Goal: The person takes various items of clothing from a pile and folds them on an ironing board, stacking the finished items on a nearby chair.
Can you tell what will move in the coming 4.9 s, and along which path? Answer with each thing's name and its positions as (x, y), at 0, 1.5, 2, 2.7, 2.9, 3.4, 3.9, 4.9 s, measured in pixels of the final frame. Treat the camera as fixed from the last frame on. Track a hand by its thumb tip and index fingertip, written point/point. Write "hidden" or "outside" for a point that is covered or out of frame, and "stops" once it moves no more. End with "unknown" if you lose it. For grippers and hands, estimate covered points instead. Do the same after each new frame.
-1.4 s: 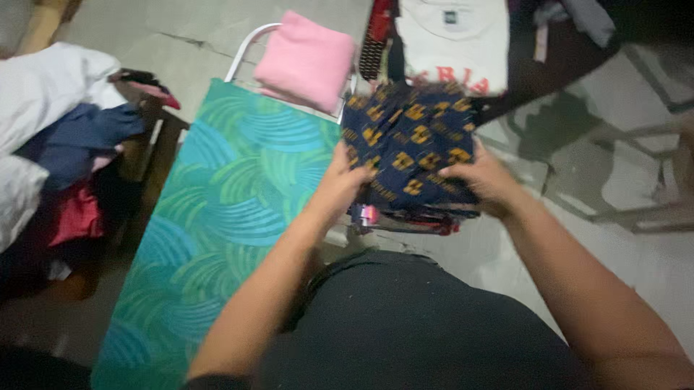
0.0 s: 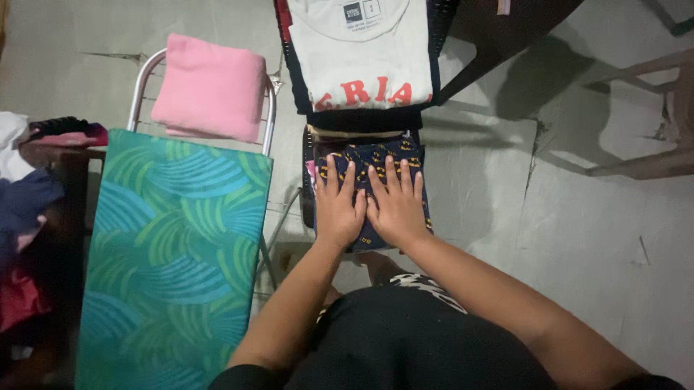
white collared dress: (11, 146) (11, 146) (11, 146) (11, 146) (11, 146) outside outside (46, 236)
left hand: (362, 193)/(351, 165) (357, 189)/(340, 159) (199, 185)/(191, 176) (48, 291)/(36, 290) outside outside outside outside/(8, 315)
right hand: (368, 199)/(372, 169) (363, 199)/(365, 169) (237, 188)/(242, 180) (154, 272)/(127, 247) (199, 261)/(179, 237) (173, 243)/(160, 215) outside outside

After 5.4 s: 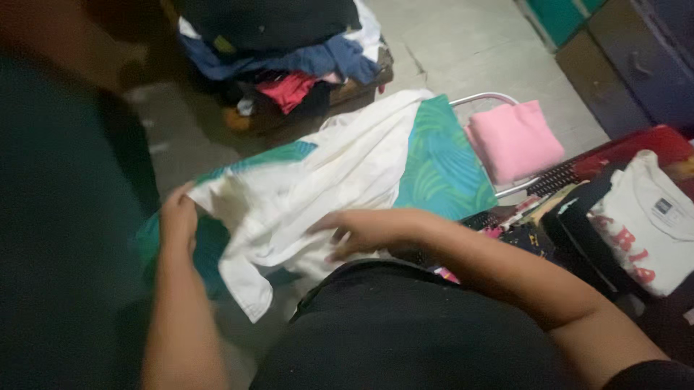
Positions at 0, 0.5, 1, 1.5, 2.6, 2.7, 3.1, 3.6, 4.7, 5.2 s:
white collared dress: (320, 190) (325, 200) (303, 152) (289, 117) (335, 194) (335, 193) (330, 192) (347, 172) (319, 178) (252, 99)
left hand: (195, 196)/(193, 187) (280, 254)/(240, 249) (219, 162)/(213, 159) (92, 191)/(90, 188) (177, 255)/(179, 243) (206, 238)/(209, 227) (207, 277)/(198, 267) (147, 234)/(150, 235) (142, 255)/(144, 258) (84, 203)/(84, 207)
right hand: (335, 260)/(313, 231) (400, 121)/(392, 104) (413, 58)/(411, 59) (418, 134)/(416, 148) (474, 163)/(485, 149) (461, 152)/(461, 118) (436, 146)/(437, 148) (459, 118)/(459, 133) (437, 112)/(438, 119) (449, 52)/(455, 64)

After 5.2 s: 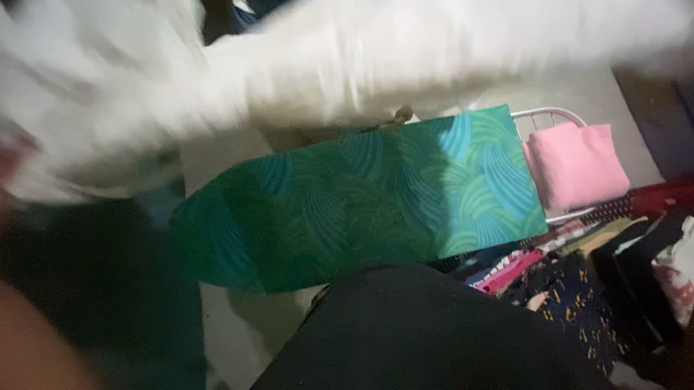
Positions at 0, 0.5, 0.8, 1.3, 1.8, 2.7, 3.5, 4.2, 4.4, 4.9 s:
white collared dress: (325, 70) (365, 176) (367, 175) (360, 175) (355, 188) (351, 187) (359, 171) (342, 158) (333, 163) (323, 161)
left hand: (111, 154)/(110, 155) (198, 241)/(186, 236) (195, 243)/(188, 243) (210, 241)/(195, 230) (196, 258)/(186, 242) (207, 226)/(200, 210) (216, 178)/(205, 171) (225, 142)/(215, 144) (226, 160)/(215, 148) (196, 201)/(210, 200)
right hand: (584, 62)/(580, 77) (545, 214)/(544, 217) (549, 220)/(548, 207) (506, 205)/(504, 184) (478, 145)/(462, 132) (502, 210)/(485, 198) (500, 145)/(501, 133) (447, 67)/(468, 81) (446, 75)/(469, 89) (449, 70)/(468, 52)

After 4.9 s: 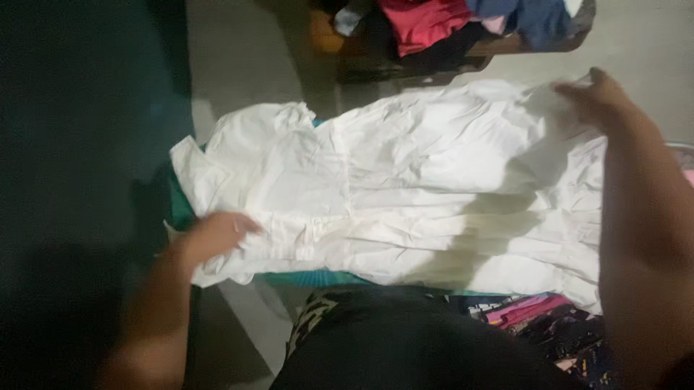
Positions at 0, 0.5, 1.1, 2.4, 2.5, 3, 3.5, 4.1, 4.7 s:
white collared dress: (390, 190) (394, 221) (435, 228) (460, 263) (455, 259) (451, 262) (446, 255) (455, 277) (460, 258)
left hand: (245, 229)/(259, 227) (260, 140)/(249, 146) (226, 210)/(226, 192) (262, 267)/(252, 265) (262, 262)/(251, 262) (244, 240)/(240, 238) (254, 240)/(250, 222) (293, 267)/(279, 250) (308, 276)/(301, 264)
right hand: (563, 92)/(592, 71) (526, 125)/(554, 113) outside outside/(676, 278) (687, 258)/(666, 260) (579, 266)/(617, 239) (564, 263)/(591, 235) (618, 271)/(666, 242) (639, 267)/(639, 252)

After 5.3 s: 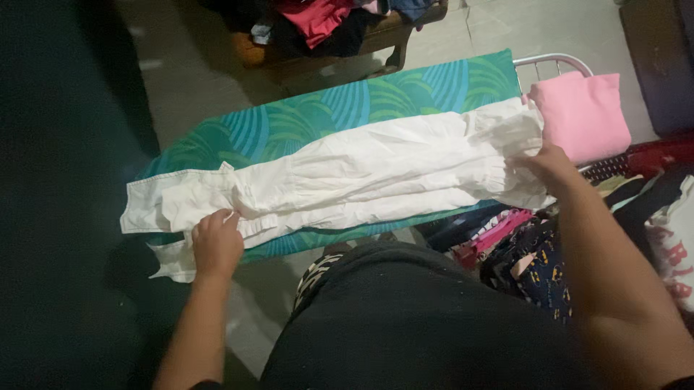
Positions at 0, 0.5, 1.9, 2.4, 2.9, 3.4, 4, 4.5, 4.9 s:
white collared dress: (352, 179) (321, 178) (245, 204) (251, 210) (287, 199) (279, 192) (276, 195) (317, 138) (364, 165)
left hand: (235, 231)/(238, 214) (359, 225)/(354, 181) (189, 166)/(178, 167) (284, 160)/(283, 145) (322, 220)/(303, 187) (342, 218)/(340, 204) (262, 231)/(255, 215) (203, 142)/(261, 126) (281, 144)/(291, 146)
right hand: (510, 161)/(512, 149) (417, 162)/(428, 127) (283, 201)/(297, 154) (345, 212)/(362, 187) (374, 176)/(381, 168) (302, 188)/(309, 143) (327, 180)/(337, 163) (360, 205)/(312, 193) (397, 246)/(363, 223)

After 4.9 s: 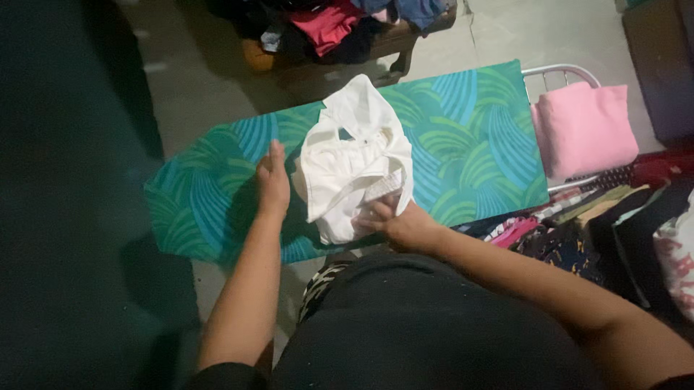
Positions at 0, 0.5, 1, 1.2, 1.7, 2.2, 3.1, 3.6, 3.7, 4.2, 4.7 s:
white collared dress: (356, 165) (345, 169) (344, 175) (350, 173) (354, 176) (361, 184) (351, 191) (351, 205) (345, 202) (352, 196) (350, 203)
left hand: (273, 143)/(283, 145) (290, 156)/(295, 165) (289, 169)/(294, 158) (292, 167)/(275, 147) (337, 190)/(327, 171) (348, 240)/(348, 232) (344, 240)/(340, 228) (314, 203)/(315, 205) (309, 180)/(308, 178) (319, 165)/(311, 157) (331, 219)/(289, 197)
right hand: (389, 245)/(355, 222) (367, 196)/(350, 174) (313, 173)/(308, 148) (330, 186)/(317, 163) (383, 136)/(383, 108) (418, 188)/(409, 160) (381, 251)/(351, 203) (362, 185)/(359, 178) (359, 164)/(356, 162) (348, 212)/(344, 175) (383, 203)/(403, 173)

